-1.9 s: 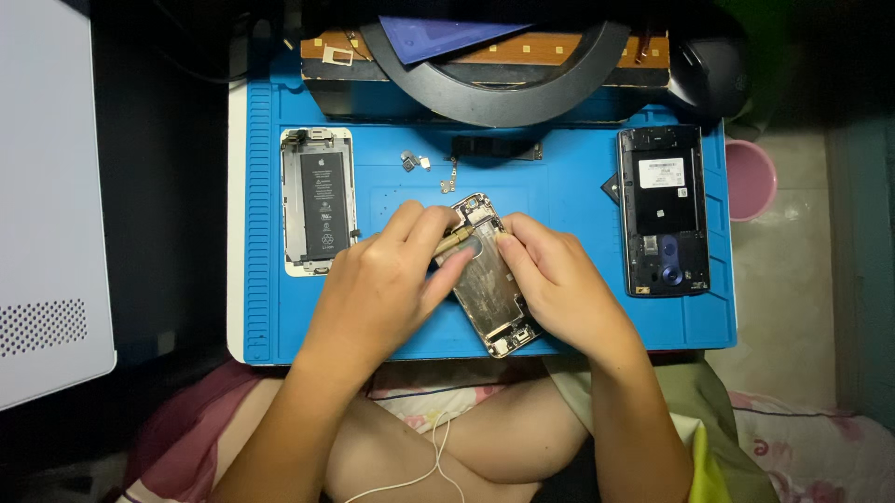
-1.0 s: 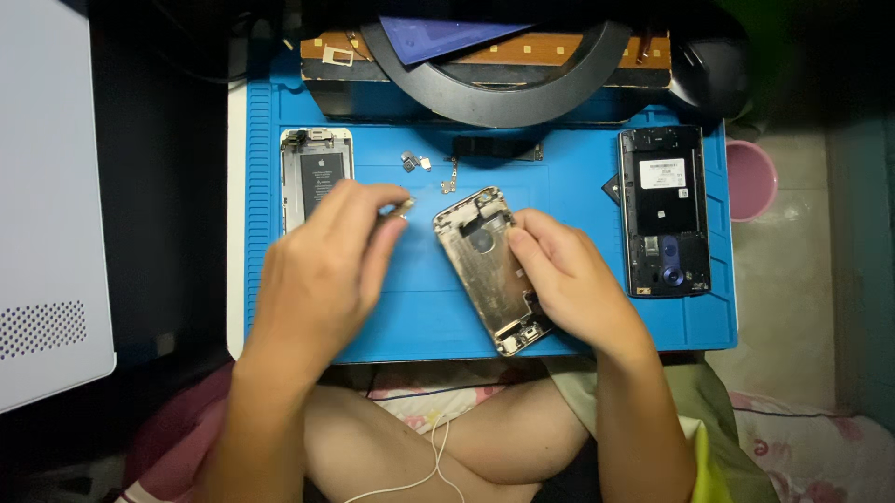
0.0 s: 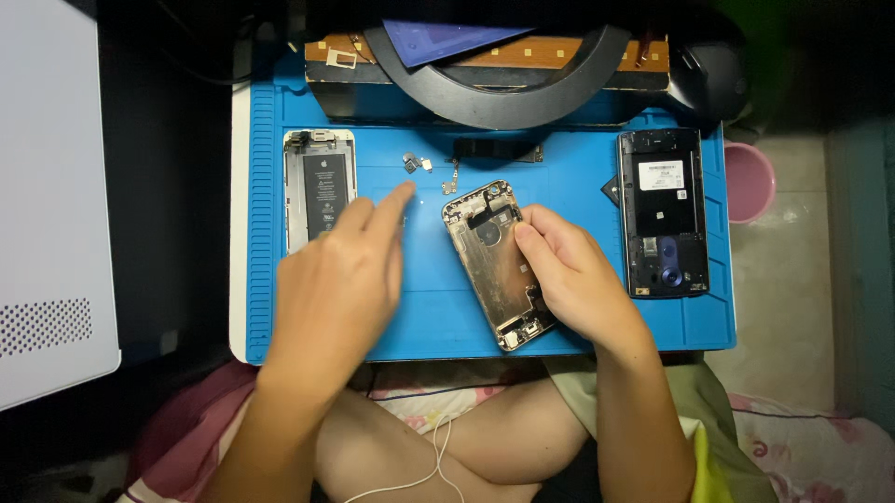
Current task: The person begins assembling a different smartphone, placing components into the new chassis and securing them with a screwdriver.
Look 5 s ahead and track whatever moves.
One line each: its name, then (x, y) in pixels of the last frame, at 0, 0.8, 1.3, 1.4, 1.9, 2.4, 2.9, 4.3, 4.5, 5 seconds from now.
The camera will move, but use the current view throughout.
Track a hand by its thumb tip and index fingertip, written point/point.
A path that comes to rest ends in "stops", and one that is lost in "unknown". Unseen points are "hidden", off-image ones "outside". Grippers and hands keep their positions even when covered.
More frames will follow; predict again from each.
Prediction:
metal phone chassis: (499, 265) (496, 280) (496, 277) (497, 278) (498, 278) (496, 276) (497, 276) (497, 276) (496, 276) (521, 266)
small brass screwdriver: hidden (474, 248) (478, 248) (478, 249) (479, 247) (483, 244) (481, 244) (480, 247) (478, 248) (391, 214)
black flex cable: (481, 217) (485, 224) (485, 222) (485, 222) (486, 222) (485, 220) (486, 220) (484, 222) (484, 222) (493, 236)
left hand: (395, 238)/(407, 189) (475, 256)/(467, 244) (477, 259)/(473, 243) (477, 259)/(474, 242) (477, 260)/(475, 243) (479, 255)/(472, 246) (477, 255)/(461, 257) (481, 260)/(460, 257) (478, 262)/(463, 251) (391, 228)/(397, 206)
right hand: (519, 226)/(523, 262) (512, 239)/(482, 243) (512, 240)/(481, 236) (513, 242)/(480, 238) (509, 240)/(481, 234) (512, 237)/(481, 231) (512, 237)/(481, 233) (510, 239)/(481, 233) (511, 238)/(479, 236) (546, 234)/(521, 228)

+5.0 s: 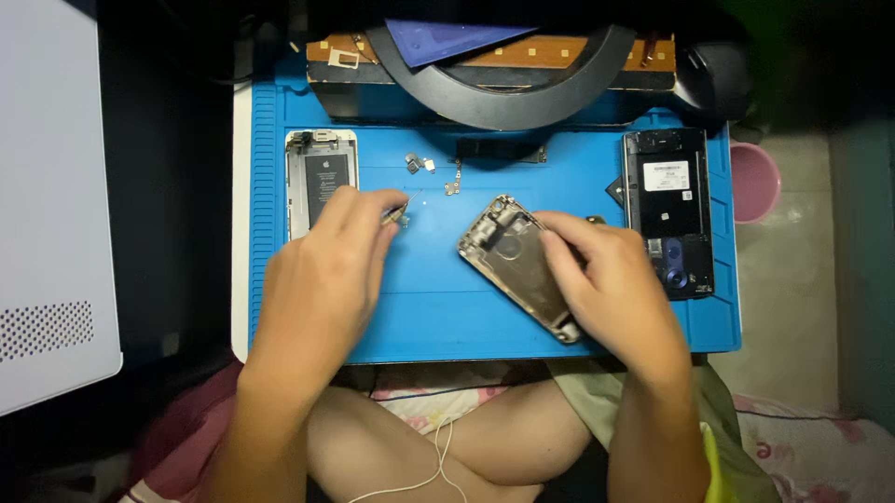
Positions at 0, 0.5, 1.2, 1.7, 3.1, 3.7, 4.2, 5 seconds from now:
metal phone chassis: (523, 267) (518, 270) (507, 264) (507, 259) (508, 260) (508, 260) (507, 260) (500, 276)
small brass screwdriver: (393, 215) hidden hidden (385, 196) (401, 198) (406, 207) (391, 250) (382, 258)
black flex cable: (495, 238) (478, 253) (466, 260) (464, 261) (481, 191) stops
left hand: (393, 230)/(399, 207) (388, 274)/(416, 214) (380, 253)/(398, 198) (371, 223)/(392, 169) (387, 221)/(409, 175) (391, 225)/(408, 186) (404, 245)/(405, 241) (406, 247)/(390, 255)
right hand: (549, 235)/(523, 229) (526, 241)/(505, 219) (479, 306)/(476, 224) (450, 286)/(461, 250) (492, 205)/(502, 209) (515, 204)/(504, 198) (514, 305)/(523, 217) (505, 312)/(498, 243)

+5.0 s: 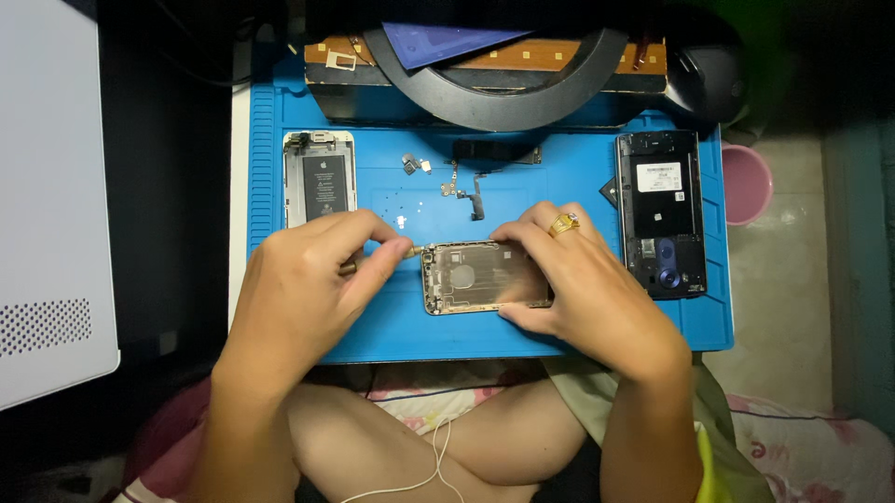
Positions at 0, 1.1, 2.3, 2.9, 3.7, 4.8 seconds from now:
metal phone chassis: (495, 277) (474, 278) (476, 278) (475, 279) (492, 276) (492, 274)
small brass screwdriver: (378, 258) (377, 245) (438, 242) (458, 239) hidden hidden
left hand: (402, 247)/(386, 255) (401, 249)/(425, 257) (465, 262)/(433, 227) (462, 247)/(462, 217) (487, 270)/(480, 254) (481, 276)/(492, 257)
right hand: (500, 312)/(493, 243) (500, 307)/(492, 251) (509, 309)/(477, 234) (511, 306)/(477, 238) (524, 288)/(493, 230) (504, 281)/(492, 229)

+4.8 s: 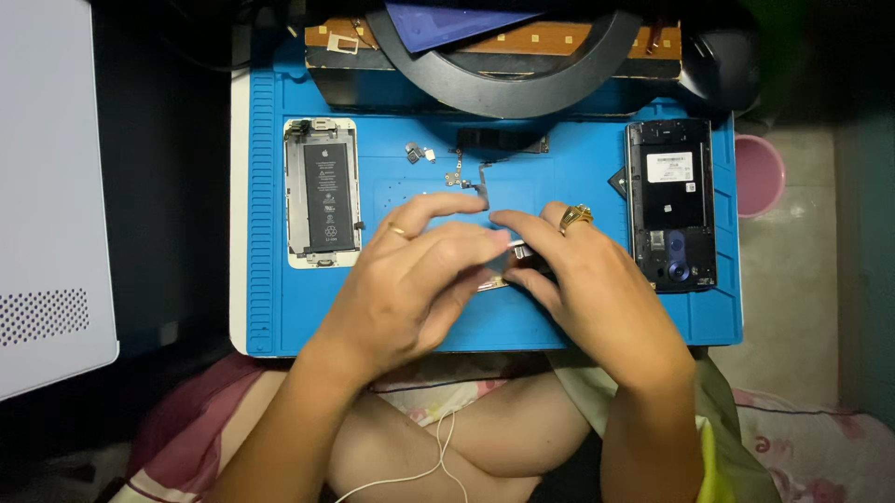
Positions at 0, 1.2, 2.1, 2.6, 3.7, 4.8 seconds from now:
metal phone chassis: (498, 265) (514, 241) (473, 256) (500, 255) (504, 256) (511, 258)
small brass screwdriver: hidden (361, 179) (396, 228) hidden hidden hidden
left hand: (487, 268)/(499, 248) (383, 198)/(368, 170) (419, 242)/(403, 198) (496, 257)/(486, 235) (496, 238)/(520, 211) (512, 248)/(526, 239)
right hand: (510, 272)/(498, 219) (563, 255)/(559, 251) (524, 262)/(511, 254) (520, 261)/(502, 246) (524, 260)/(508, 247) (524, 257)/(523, 263)

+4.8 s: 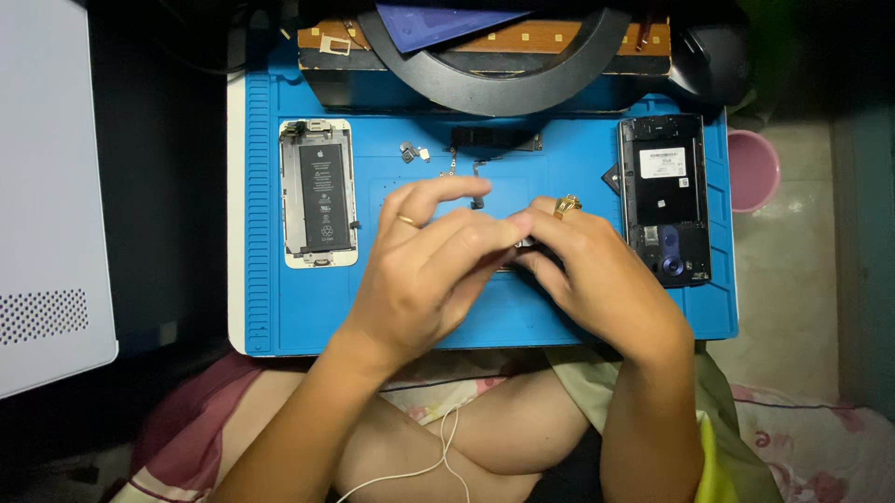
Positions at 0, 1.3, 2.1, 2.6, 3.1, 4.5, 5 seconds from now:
metal phone chassis: (506, 254) (484, 248) (498, 249) (498, 247) (480, 235) (501, 207) (503, 207)
small brass screwdriver: hidden (467, 236) hidden hidden (395, 216) (326, 179) (330, 156)
left hand: (504, 244)/(518, 234) (481, 244)/(471, 208) (496, 247)/(494, 220) (497, 251)/(499, 223) (410, 235)/(365, 170) (318, 178)/(299, 119) (340, 213)/(371, 171)
right hand: (519, 253)/(518, 259) (514, 253)/(498, 243) (515, 254)/(504, 241) (516, 252)/(503, 241) (532, 247)/(523, 235) (564, 227)/(549, 209) (565, 225)/(550, 208)

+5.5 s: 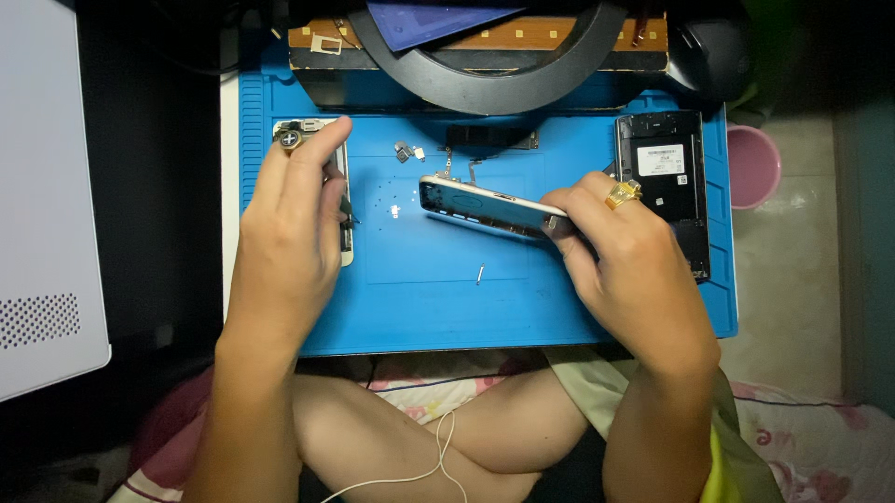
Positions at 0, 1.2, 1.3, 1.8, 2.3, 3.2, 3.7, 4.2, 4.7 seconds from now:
metal phone chassis: (494, 205) (498, 201) (503, 195) (506, 195) (505, 199) (468, 245) (453, 249) stops
small brass screwdriver: (302, 154) (326, 162) (389, 192) (462, 242) (410, 217) (291, 205) (453, 250) hidden hidden
left hand: (332, 181)/(342, 125) (347, 216)/(385, 205) (396, 249)/(423, 239) (478, 274)/(457, 274) (420, 264)/(412, 260) (315, 218)/(331, 140) (472, 263)/(448, 228) (483, 256)/(468, 228) (477, 255)/(471, 225)
right hand: (557, 229)/(541, 209) (559, 223)/(544, 202) (562, 220)/(552, 206) (566, 220)/(555, 206) (564, 222)/(553, 208) (525, 251)/(509, 236) (497, 260)/(481, 235) stops

